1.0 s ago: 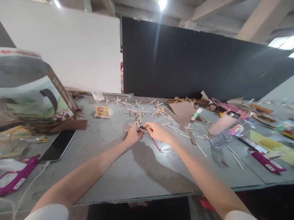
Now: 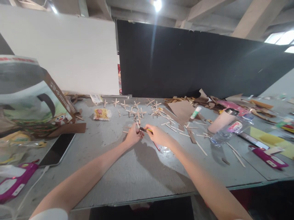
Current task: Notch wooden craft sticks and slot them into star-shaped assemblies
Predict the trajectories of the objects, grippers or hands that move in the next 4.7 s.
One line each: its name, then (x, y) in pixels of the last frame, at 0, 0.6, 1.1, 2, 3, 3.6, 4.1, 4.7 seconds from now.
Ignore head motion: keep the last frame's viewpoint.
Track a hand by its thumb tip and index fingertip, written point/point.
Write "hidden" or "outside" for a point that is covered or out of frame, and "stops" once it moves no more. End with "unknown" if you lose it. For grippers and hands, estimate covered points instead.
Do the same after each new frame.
left hand: (143, 132)/(140, 126) (142, 133)/(141, 126) (142, 132)/(141, 126) (142, 131)/(141, 124) (140, 130)/(139, 117) (140, 132)/(140, 120) (142, 131)/(140, 119) (143, 132)/(145, 127)

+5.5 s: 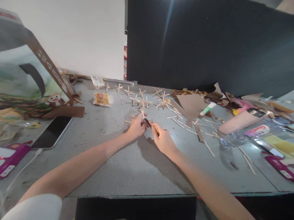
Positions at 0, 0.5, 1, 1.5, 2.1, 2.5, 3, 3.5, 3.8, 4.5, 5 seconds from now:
yellow and black utility knife: (152, 126) (152, 125) (154, 126) (152, 125) (151, 125) (151, 124) (148, 125) (150, 123) (150, 123) (159, 120) (158, 124)
left hand: (145, 124)/(147, 117) (145, 124)/(147, 114) (146, 123)/(149, 116) (145, 122)/(147, 114) (144, 121)/(147, 113) (144, 121)/(145, 107) (141, 125)/(149, 114) (144, 123)/(150, 114) (145, 123)/(151, 113) (147, 116)/(139, 104) (149, 116)/(143, 110)
right hand: (152, 128)/(147, 126) (152, 127)/(148, 126) (154, 126)/(151, 127) (151, 125)/(148, 125) (151, 126)/(147, 124) (151, 127)/(147, 123) (151, 129)/(146, 124) (153, 131)/(149, 124) (154, 133)/(150, 124) (162, 124)/(157, 119) (156, 125)/(153, 122)

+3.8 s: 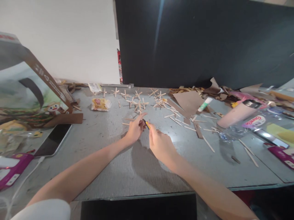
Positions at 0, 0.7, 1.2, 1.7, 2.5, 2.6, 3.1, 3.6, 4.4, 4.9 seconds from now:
yellow and black utility knife: (147, 124) (155, 120) (154, 124) (153, 125) (150, 124) (149, 125) stops
left hand: (142, 125)/(148, 114) (144, 117)/(136, 106) (145, 117)/(139, 112) (146, 119)/(141, 114) (145, 121)/(143, 115) (145, 121)/(143, 115) (143, 123)/(144, 115) (143, 124)/(145, 116) (143, 124)/(145, 116) (142, 126)/(146, 118)
right hand: (151, 133)/(147, 125) (157, 124)/(153, 120) (153, 126)/(150, 123) (152, 127)/(149, 123) (152, 128)/(147, 120) (152, 129)/(147, 120) (150, 130)/(146, 122) stops

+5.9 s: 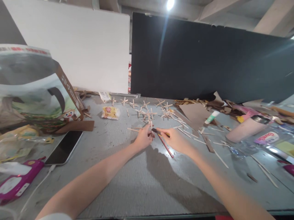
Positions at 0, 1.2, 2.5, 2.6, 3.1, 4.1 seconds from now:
left hand: (152, 134)/(155, 127) (151, 132)/(157, 124) (155, 132)/(159, 125) (155, 132)/(159, 125) (149, 129)/(147, 120) (160, 128)/(155, 133)
right hand: (161, 133)/(155, 129) (166, 135)/(159, 130) (167, 142)/(162, 134) (166, 142)/(162, 134) (163, 146)/(159, 137) (158, 131)/(162, 138)

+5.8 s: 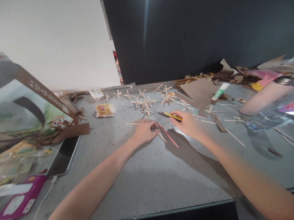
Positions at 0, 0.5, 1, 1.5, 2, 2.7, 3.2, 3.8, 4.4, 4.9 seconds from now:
yellow and black utility knife: (172, 117) (174, 133) (172, 135) (172, 136) (172, 135) (168, 134) (165, 133) (162, 131) (160, 133) (168, 119)
short wooden craft stick: (162, 137) (166, 139) (165, 140) (165, 140) (165, 140) (165, 140) (163, 140) (158, 137) (154, 136) (154, 119)
left hand: (159, 131)/(156, 131) (159, 131)/(154, 133) (159, 131)/(154, 133) (158, 131)/(154, 133) (158, 131)/(154, 133) (159, 131)/(154, 133) (158, 131)/(154, 133) (153, 122)/(153, 122) (143, 117)/(145, 117) (140, 116)/(141, 115)
right hand: (170, 118)/(168, 117) (173, 136)/(168, 133) (171, 138)/(166, 136) stops

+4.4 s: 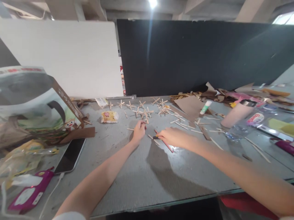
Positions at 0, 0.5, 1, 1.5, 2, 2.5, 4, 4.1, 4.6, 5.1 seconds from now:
yellow and black utility knife: (159, 137) (166, 126) (160, 126) (162, 129) (160, 126) (155, 129) (169, 120) (168, 120) (167, 121) (164, 121)
short wooden craft stick: (154, 140) (154, 126) (147, 121) (152, 126) (151, 126) (146, 123) (159, 113) (159, 112) (158, 112) (154, 115)
left hand: (144, 124)/(146, 124) (141, 123)/(143, 123) (152, 127)/(150, 121) (152, 131)/(155, 126) (153, 133)/(154, 129) (151, 129)/(149, 125) (141, 152)/(146, 142) (140, 158)/(147, 149) (134, 132)/(138, 129) (156, 119)/(155, 117)
right hand: (162, 136)/(162, 142) (165, 126)/(160, 127) (159, 128)/(154, 124) (161, 131)/(157, 131) (157, 128)/(157, 130) (154, 130)/(151, 129) (167, 122)/(165, 119) (167, 122)/(165, 119) (166, 123)/(162, 122) (163, 124)/(160, 120)

